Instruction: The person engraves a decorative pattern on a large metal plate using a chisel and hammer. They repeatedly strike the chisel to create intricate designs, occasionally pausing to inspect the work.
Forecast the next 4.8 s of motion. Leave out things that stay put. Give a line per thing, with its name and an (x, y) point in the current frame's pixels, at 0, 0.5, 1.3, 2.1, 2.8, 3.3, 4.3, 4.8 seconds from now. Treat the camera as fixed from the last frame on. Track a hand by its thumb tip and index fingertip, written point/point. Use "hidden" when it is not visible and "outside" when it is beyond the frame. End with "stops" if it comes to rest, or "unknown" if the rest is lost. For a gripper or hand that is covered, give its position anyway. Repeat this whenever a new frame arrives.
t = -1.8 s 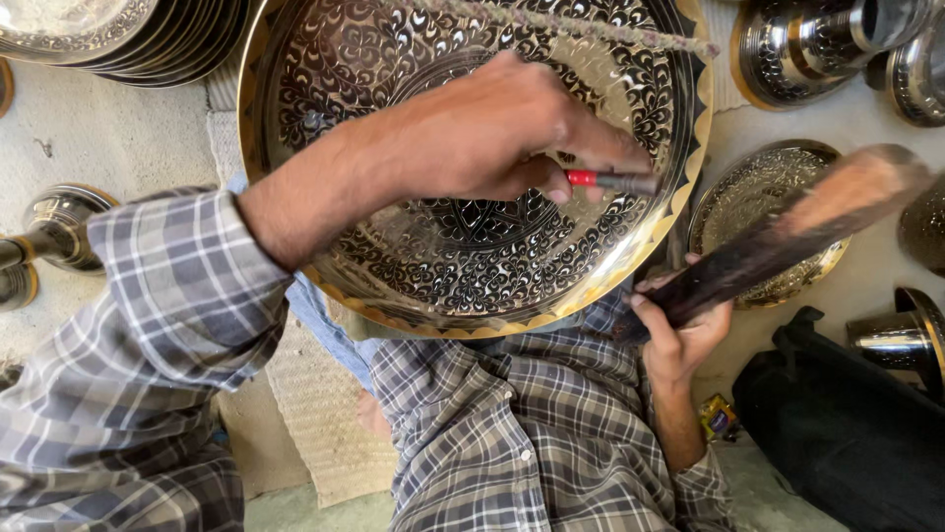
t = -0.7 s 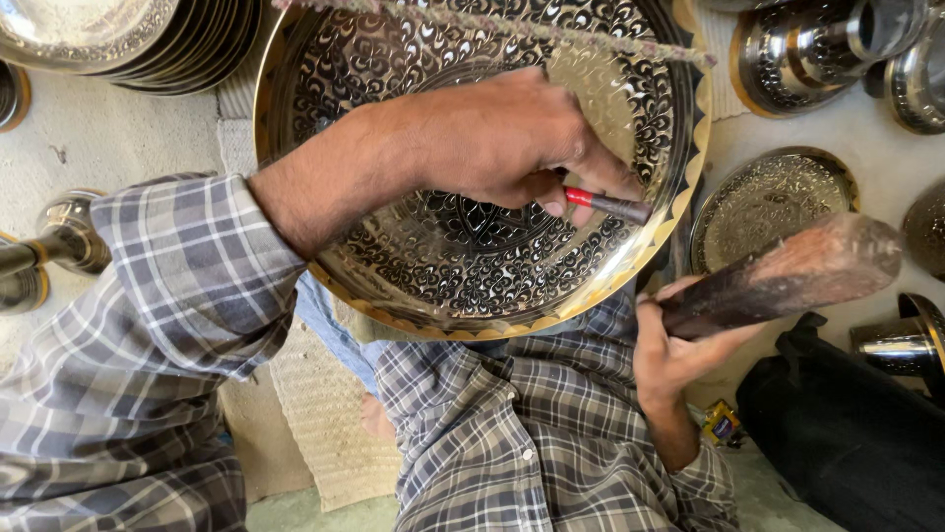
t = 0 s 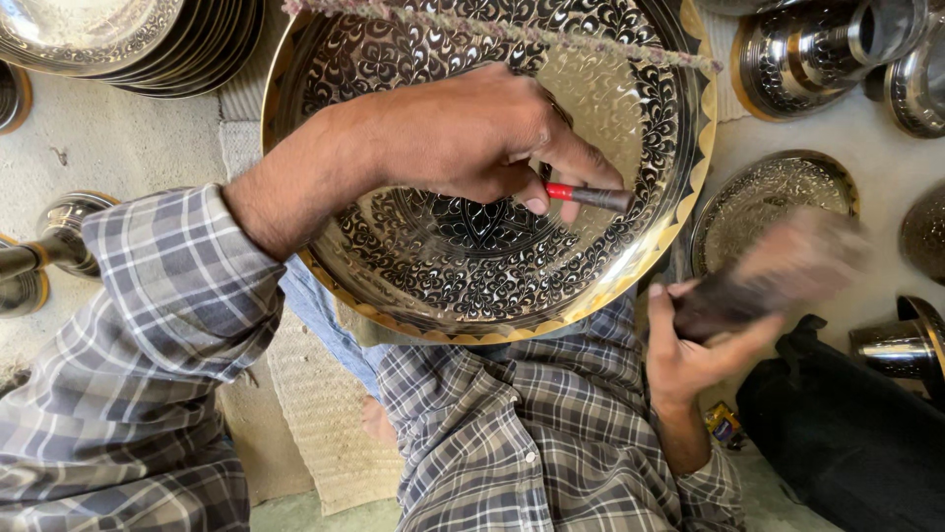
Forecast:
chisel with red band: (583, 195) (576, 209) (567, 198) (607, 139) (607, 144) (603, 143) (565, 161) (564, 161)
dark wooden mallet stick: (765, 281) (723, 275) (726, 250) (781, 215) (822, 163) (759, 177) (818, 159) (694, 172)
left hand: (547, 205)/(622, 186) (535, 211)/(615, 195) (524, 186)/(611, 181) (574, 162)/(643, 108) (567, 166)/(645, 110) (575, 163)/(640, 106) (533, 176)/(588, 137) (534, 179)/(591, 136)
right hand: (665, 286)/(786, 288) (660, 288)/(762, 281) (667, 288)/(740, 258) (697, 268)/(820, 234) (696, 248)/(811, 180) (700, 241)/(827, 175) (693, 236)/(796, 160) (708, 233)/(801, 157)

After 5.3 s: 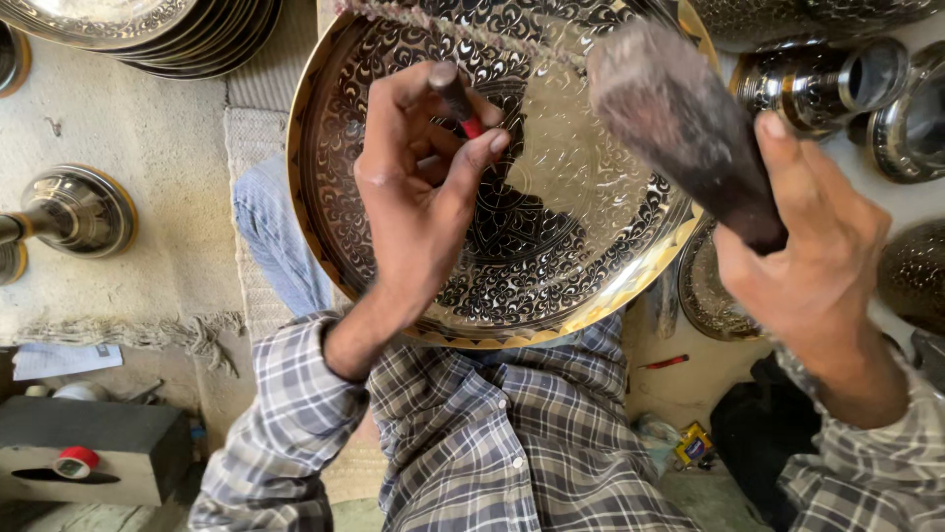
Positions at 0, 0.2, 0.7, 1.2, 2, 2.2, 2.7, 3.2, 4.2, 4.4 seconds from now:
chisel with red band: (461, 106) (466, 111) (465, 112) (461, 115) (475, 133) (475, 143) (490, 161) (493, 160) (601, 127) (608, 178)
dark wooden mallet stick: (694, 136) (658, 79) (852, 16) (566, 21) (577, 55) (590, 40) (618, 56) (608, 83) (744, 305) (723, 271)
left hand: (490, 122)/(460, 77) (489, 128)/(454, 84) (488, 132)/(459, 88) (487, 132)/(446, 91) (494, 139)/(450, 103) (500, 154)/(469, 114) (509, 173)/(483, 139) (510, 167)/(487, 139) (599, 158)/(642, 96) (578, 190)/(653, 159)
right hand: (729, 194)/(763, 117) (754, 140)/(731, 43) (736, 77)/(745, 39) (669, 62)/outside (711, 81)/outside (734, 66)/outside (753, 120)/(660, 44) (726, 147)/(667, 11) (651, 276)/(770, 257) (628, 297)/(696, 260)

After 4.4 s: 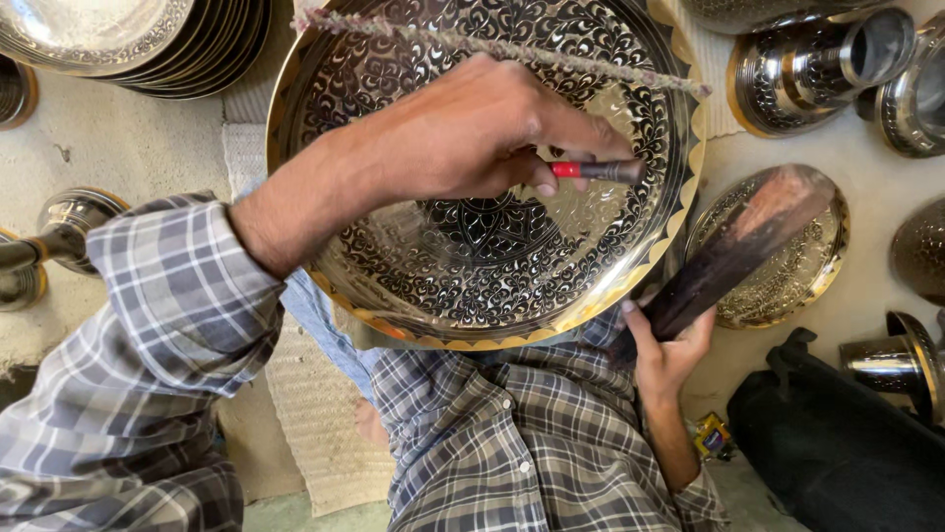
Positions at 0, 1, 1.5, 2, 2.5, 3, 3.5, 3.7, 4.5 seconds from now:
chisel with red band: (591, 171) (594, 188) (590, 166) (567, 139) (526, 101) (578, 171) (558, 134) (538, 122) (476, 113)
dark wooden mallet stick: (723, 259) (679, 243) (761, 196) (683, 159) (732, 117) (812, 202) (749, 140) (743, 118) (658, 70)
left hand: (562, 185)/(634, 149) (547, 174)/(628, 175) (532, 161)/(625, 145) (512, 139)/(587, 100) (521, 142)/(528, 76) (544, 187)/(621, 149) (524, 151)/(567, 103) (505, 146)/(542, 92) (481, 138)/(471, 90)
right hand: (627, 290)/(695, 249) (667, 291)/(752, 274) (683, 272)/(768, 206) (711, 235)/(789, 167) (717, 196)/(799, 101) (713, 264)/(849, 226) (729, 226)/(781, 150) (742, 199)/(788, 122) (738, 143)/(704, 52)

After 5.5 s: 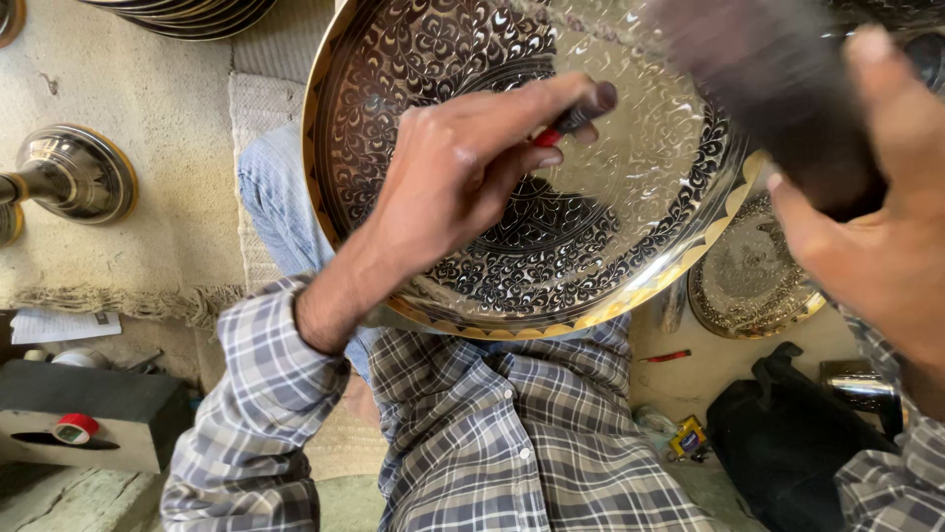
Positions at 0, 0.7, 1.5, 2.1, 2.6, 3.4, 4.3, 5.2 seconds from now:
chisel with red band: (570, 118) (511, 130) (484, 156) (534, 123) (484, 153) (480, 173) hidden (508, 111)
dark wooden mallet stick: (775, 103) (634, 74) (607, 86) (863, 34) (613, 68) (569, 91) (572, 82) (598, 27)
left hand: (548, 136)/(584, 85) (516, 144)/(519, 104) (512, 157)/(475, 139) (537, 152)/(537, 100) (511, 155)/(485, 132) (500, 170)/(466, 167) (507, 155)/(441, 157) (531, 121)/(501, 98)
right hand: (793, 176)/(834, 88) (779, 146)/(732, 31) (797, 110)/(674, 31) (810, 97)/outside (774, 113)/(669, 24) (790, 100)/(596, 69) (746, 122)/(591, 56) (732, 92)/outside

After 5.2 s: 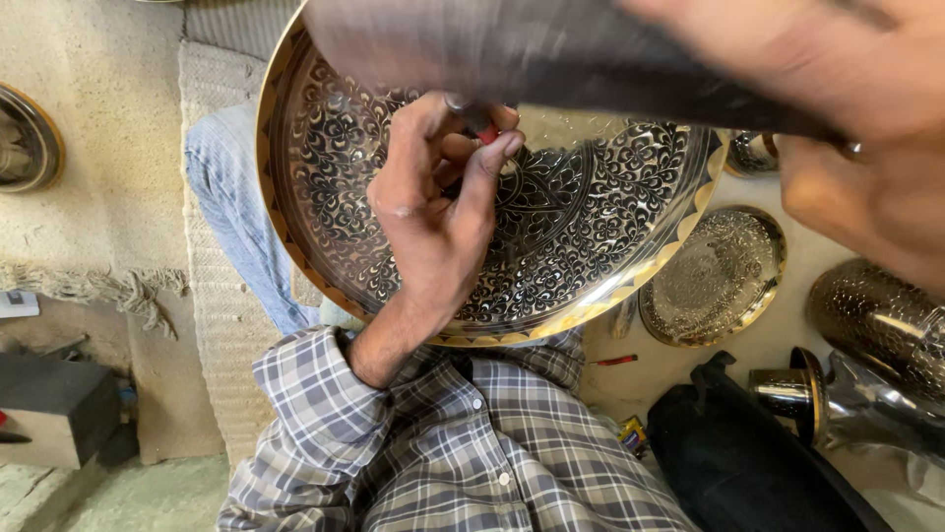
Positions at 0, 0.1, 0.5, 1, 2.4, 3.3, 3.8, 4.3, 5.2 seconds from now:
chisel with red band: (477, 123) (480, 127) (477, 132) (531, 111) (568, 131) (566, 136) (561, 145) (599, 178) (594, 181)
dark wooden mallet stick: (569, 56) (581, 64) (611, 75) (776, 86) (724, 114) (721, 179) (810, 188) (729, 199) (699, 258)
left hand: (499, 134)/(470, 109) (501, 135)/(470, 104) (504, 141)/(464, 112) (537, 139)/(534, 81) (547, 157)/(572, 91) (559, 156)/(584, 109) (546, 161)/(570, 120) (561, 200)/(621, 149) (554, 178)/(614, 168)
right hand: (690, 133)/(620, 15) (702, 130)/(623, 23) (734, 96)/(602, 17) (788, 142)/(748, 55) (784, 168)/(767, 84) (712, 234)/(776, 182) (764, 242)/(798, 181) (710, 265)/(797, 203) (628, 302)/(721, 269)

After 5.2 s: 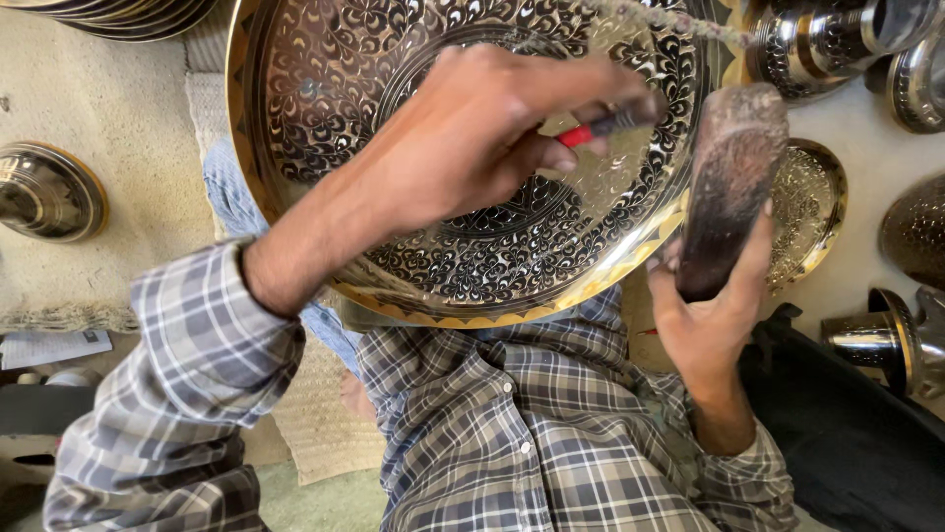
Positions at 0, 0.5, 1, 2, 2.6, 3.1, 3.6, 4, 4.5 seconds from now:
large engraved brass plate: (483, 83) (483, 83) (483, 83) (483, 83) (483, 83) (483, 83) (483, 83) (483, 83) (486, 114)
chisel with red band: (596, 127) (577, 125) (604, 171) (589, 227) (111, 26) (234, 82) (220, 89) (217, 75) (219, 76)
dark wooden mallet stick: (729, 192) (856, 257) (752, 213) (744, 294) (655, 315) (641, 315) (641, 315) (641, 315) hidden
braided rope: (657, 18) (657, 18) (657, 18) (657, 18) (657, 18) (657, 18) outside outside hidden
left hand: (553, 133)/(616, 107) (550, 155)/(590, 93) (568, 182)/(646, 148) (548, 222)/(623, 229) outside (225, 67)/(221, 4) (208, 44)/outside (207, 32)/outside (212, 51)/(204, 1)
right hand: (661, 258)/(762, 204) (771, 236)/(944, 196) (664, 260)/(820, 226) (647, 263)/(766, 280) (596, 290)/(612, 256) (622, 129)/(668, 68) unknown

